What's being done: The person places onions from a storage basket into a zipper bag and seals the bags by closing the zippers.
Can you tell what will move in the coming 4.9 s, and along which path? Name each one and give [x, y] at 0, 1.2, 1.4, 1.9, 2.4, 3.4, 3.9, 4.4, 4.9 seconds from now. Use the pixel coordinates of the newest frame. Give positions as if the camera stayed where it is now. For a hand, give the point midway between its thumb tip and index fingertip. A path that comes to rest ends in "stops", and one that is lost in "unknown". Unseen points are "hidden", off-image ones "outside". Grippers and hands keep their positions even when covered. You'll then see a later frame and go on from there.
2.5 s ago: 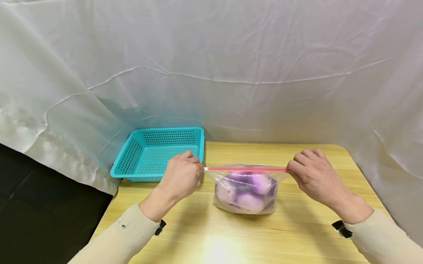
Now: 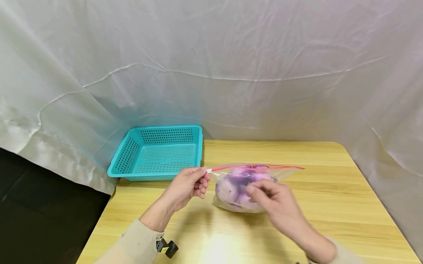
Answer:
right hand: [249, 188] [209, 177] [212, 177] [219, 175] [216, 176] [223, 176] [229, 172] [237, 172] [248, 170]

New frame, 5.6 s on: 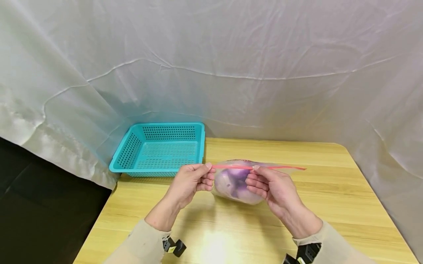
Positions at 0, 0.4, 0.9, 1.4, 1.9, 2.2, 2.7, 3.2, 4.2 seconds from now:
clear zipper bag of purple onions: [244, 182] [244, 182] [244, 182] [243, 181] [242, 181] [242, 181] [241, 180] [241, 179] [242, 173]
left hand: [215, 170] [214, 172] [214, 172] [212, 170] [211, 169] [211, 169] [208, 168] [208, 167] [208, 153]
right hand: [254, 170] [254, 172] [257, 172] [262, 172] [268, 171] [272, 169] [279, 167] [285, 165] [287, 148]

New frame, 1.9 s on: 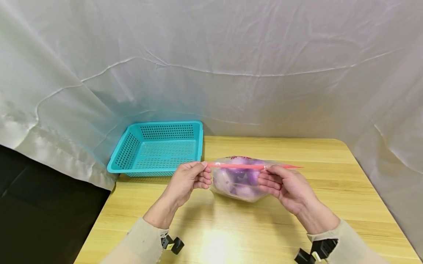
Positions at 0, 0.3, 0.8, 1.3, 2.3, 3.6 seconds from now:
left hand: [210, 168] [210, 168] [208, 167] [207, 166] [207, 152] unknown
right hand: [268, 168] [272, 167] [279, 165] [285, 162] [287, 145] unknown

